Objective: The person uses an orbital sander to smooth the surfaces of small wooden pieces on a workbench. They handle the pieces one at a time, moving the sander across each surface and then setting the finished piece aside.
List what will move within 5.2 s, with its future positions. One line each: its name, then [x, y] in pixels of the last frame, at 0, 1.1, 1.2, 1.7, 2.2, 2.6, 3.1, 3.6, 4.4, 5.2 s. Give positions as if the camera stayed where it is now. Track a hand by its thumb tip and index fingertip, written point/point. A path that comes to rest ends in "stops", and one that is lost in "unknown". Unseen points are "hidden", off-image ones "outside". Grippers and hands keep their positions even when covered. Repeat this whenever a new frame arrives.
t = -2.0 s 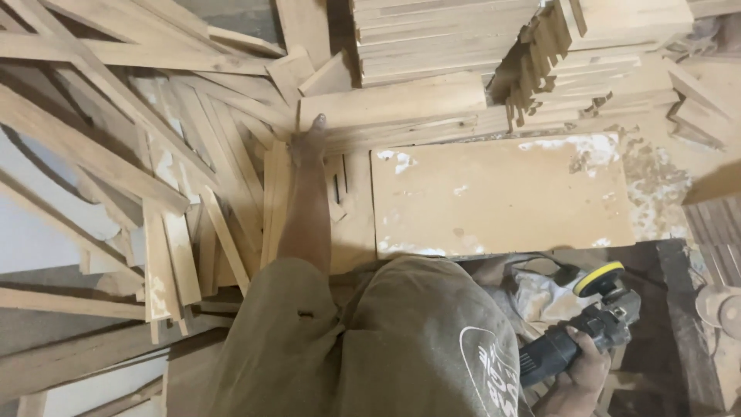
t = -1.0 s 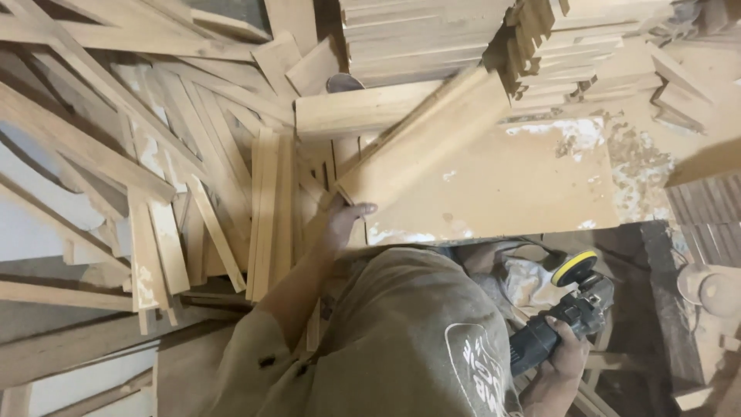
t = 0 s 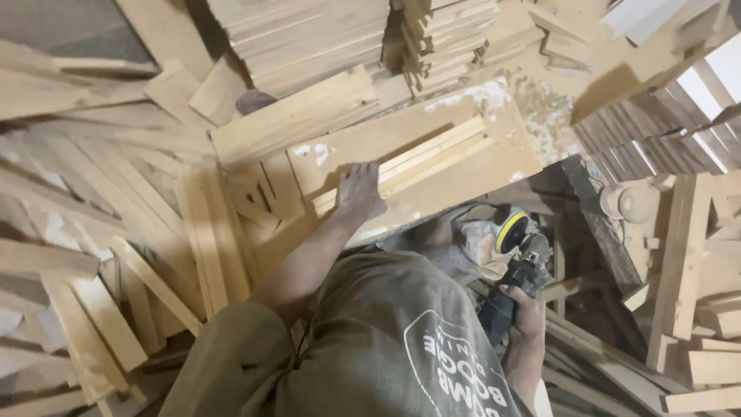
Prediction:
black power sander with yellow disc: [516, 278] [484, 244] [471, 228] [381, 202] [389, 190] [506, 171] [486, 168] [457, 200] [424, 202] [369, 203]
bundle of short wooden planks: [405, 168] [424, 165] [425, 168] [421, 164] [424, 165] [419, 169] [419, 171] [419, 172] [424, 167] [420, 164]
left hand: [379, 201]/[375, 174] [357, 211]/[341, 167] [357, 213]/[342, 174] [354, 205]/[344, 173] [348, 202]/[345, 172] [346, 205]/[342, 174] [353, 212]/[341, 175] [351, 211]/[341, 175] [360, 209]/[342, 175] [346, 196]/[341, 171]
right hand: [496, 281]/[505, 276] [464, 261]/[484, 252] [450, 251]/[473, 240] [390, 230]/[405, 205] [392, 220]/[412, 200] [494, 192]/[513, 191] [471, 205]/[491, 188] [450, 228]/[468, 215] [426, 229]/[446, 209] [389, 223]/[396, 211]

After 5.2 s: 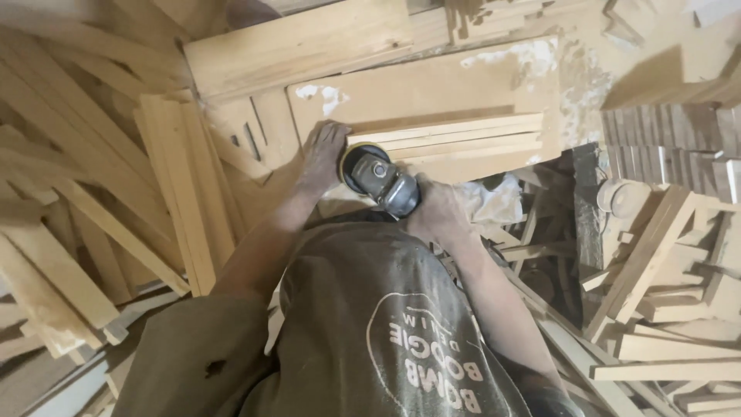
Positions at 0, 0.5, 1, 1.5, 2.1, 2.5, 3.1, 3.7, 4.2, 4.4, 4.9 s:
black power sander with yellow disc: [387, 185] [529, 177] [568, 188] [533, 248] [529, 293] [530, 284] [480, 211] [420, 167] [440, 172] [541, 156] [476, 175]
bundle of short wooden planks: [445, 140] [442, 143] [435, 143] [449, 140] [587, 129] [463, 131] [444, 140] [450, 140] [446, 138] stops
left hand: [352, 159]/[352, 131] [357, 174]/[350, 132] [352, 176]/[347, 131] [432, 177]/[439, 118] [599, 152]/[654, 56] [387, 174]/[382, 119] [368, 187]/[348, 138] [362, 182]/[352, 141] [353, 174]/[351, 138] stops
right hand: [406, 214]/[415, 199] [510, 210]/[529, 200] [565, 208]/[565, 200] [536, 236]/[527, 233] [540, 292]/[540, 278] [530, 278]/[538, 274] [459, 232]/[483, 214] [424, 209]/[445, 180] [442, 209]/[462, 185] [520, 185]/[544, 174] [469, 213]/[489, 194]

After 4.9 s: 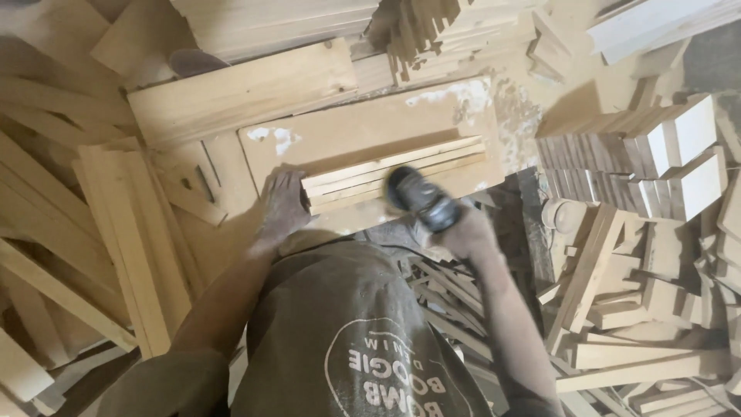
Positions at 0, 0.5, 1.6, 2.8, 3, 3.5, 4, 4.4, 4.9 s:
black power sander with yellow disc: [427, 204] [424, 202] [438, 208] [500, 179] [467, 193] [503, 205] [519, 220] [479, 262] [471, 256]
bundle of short wooden planks: [394, 173] [393, 173] [399, 173] [390, 175] [393, 172] [386, 171] [396, 172] [397, 162] [384, 156]
left hand: [309, 208]/[305, 174] [308, 209]/[303, 173] [313, 208]/[307, 173] [310, 211]/[305, 174] [322, 217]/[303, 174] [314, 221]/[298, 172] [335, 215]/[304, 158] [363, 198]/[360, 152] [352, 164]/[336, 144]
right hand: [423, 241]/[441, 221] [420, 243]/[440, 220] [447, 250]/[456, 234] [483, 202]/[501, 193] [476, 215]/[484, 209] [493, 223]/[503, 217] [502, 222]/[511, 221] [467, 260]/[468, 258] [456, 262]/[465, 256]

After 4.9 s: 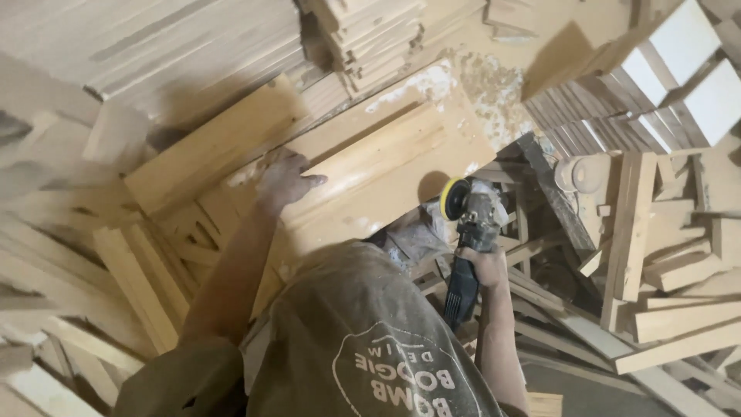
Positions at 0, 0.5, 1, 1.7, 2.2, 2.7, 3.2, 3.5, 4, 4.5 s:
black power sander with yellow disc: [472, 243] [410, 192] [408, 163] [479, 159] [426, 181] [396, 194] [486, 188] [473, 238] [485, 264] [459, 229]
bundle of short wooden planks: [357, 166] [366, 161] [369, 161] [370, 159] [367, 161] [365, 159] [363, 161] [353, 159] stops
short pale wooden plank: [357, 162] [360, 157] [362, 157] [364, 154] [362, 156] [362, 154] [362, 157] [359, 156] [350, 118] [349, 180]
left hand: [324, 182]/[309, 168] [317, 176]/[306, 174] [320, 178]/[309, 173] [320, 177]/[310, 174] [316, 177]/[306, 172] [316, 176]/[304, 170] [316, 173]/[305, 167] [381, 179]/[363, 133] [372, 148]/[352, 142] [337, 204]/[334, 207]
right hand: [456, 253]/[469, 244] [411, 228]/[429, 202] [420, 191]/[435, 184] [456, 163]/[477, 154] [416, 221]/[437, 202] [407, 224]/[416, 207] [474, 193]/[483, 187] [460, 240]/[464, 240] [475, 257]/[482, 250] [434, 249]/[456, 232]

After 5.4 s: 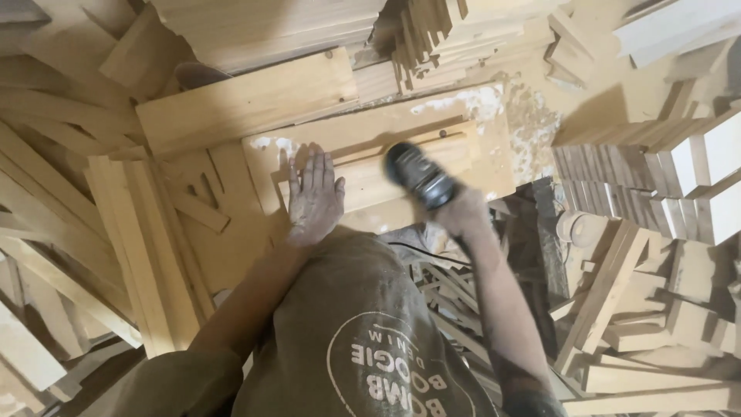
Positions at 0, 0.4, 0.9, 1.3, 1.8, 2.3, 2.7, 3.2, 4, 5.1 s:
black power sander with yellow disc: [425, 180] [480, 196] [490, 205] [478, 254] [481, 268] [459, 223] [469, 181] [475, 171] [506, 196] [490, 262]
short pale wooden plank: [375, 175] [377, 174] [377, 175] [380, 176] [393, 171] [390, 175] [388, 173] stops
left hand: [345, 180]/[328, 156] [344, 180]/[327, 156] [344, 182]/[327, 156] [357, 213]/[359, 175] [364, 164]/[368, 152] [344, 168]/[335, 150] [344, 171]/[338, 153] [345, 170]/[337, 153] [344, 172]/[337, 154] [410, 194]/[411, 147]
right hand: [411, 218]/[433, 197] [468, 221]/[480, 215] [473, 226]/[490, 218] [474, 244]/[476, 241] [471, 265]/[476, 257] [449, 249]/[468, 233] [455, 211]/[475, 200] [465, 199]/[479, 188] [486, 214]/[507, 213] [491, 256]/[492, 249]

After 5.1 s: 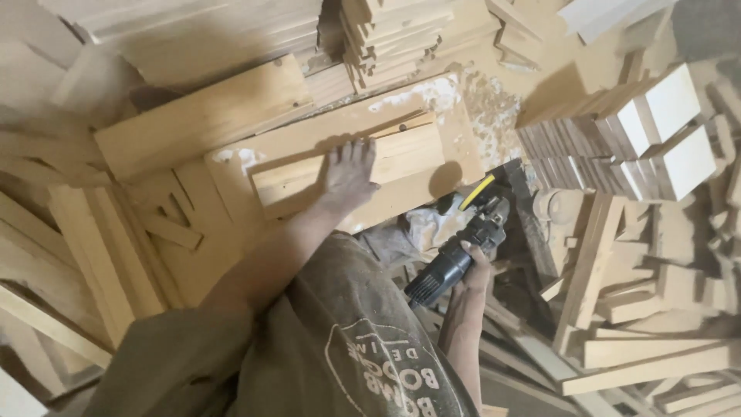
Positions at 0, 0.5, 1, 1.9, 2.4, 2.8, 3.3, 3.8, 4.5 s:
black power sander with yellow disc: [463, 247] [461, 270] [450, 258] [384, 175] [418, 173] [465, 167] [442, 190] [460, 252] [525, 343]
short pale wooden plank: [348, 171] [396, 129] [345, 168] [341, 170] [341, 171] [341, 171] [343, 168] [347, 170] [505, 146]
left hand: [377, 188]/[371, 143] [386, 148]/[363, 149] [342, 206]/[335, 198] [313, 184]/[294, 163] [315, 184]/[296, 164] [313, 185]/[294, 162] [314, 182]/[293, 159] [347, 211]/[332, 163] [531, 158]/[484, 134]
right hand: [463, 240]/[464, 233] [461, 264]/[467, 252] [442, 251]/[448, 246] [379, 208]/[398, 184] [413, 205]/[427, 194] [455, 188]/[469, 182] [442, 215]/[456, 206] [459, 243]/[464, 227] [524, 344]/[523, 330]

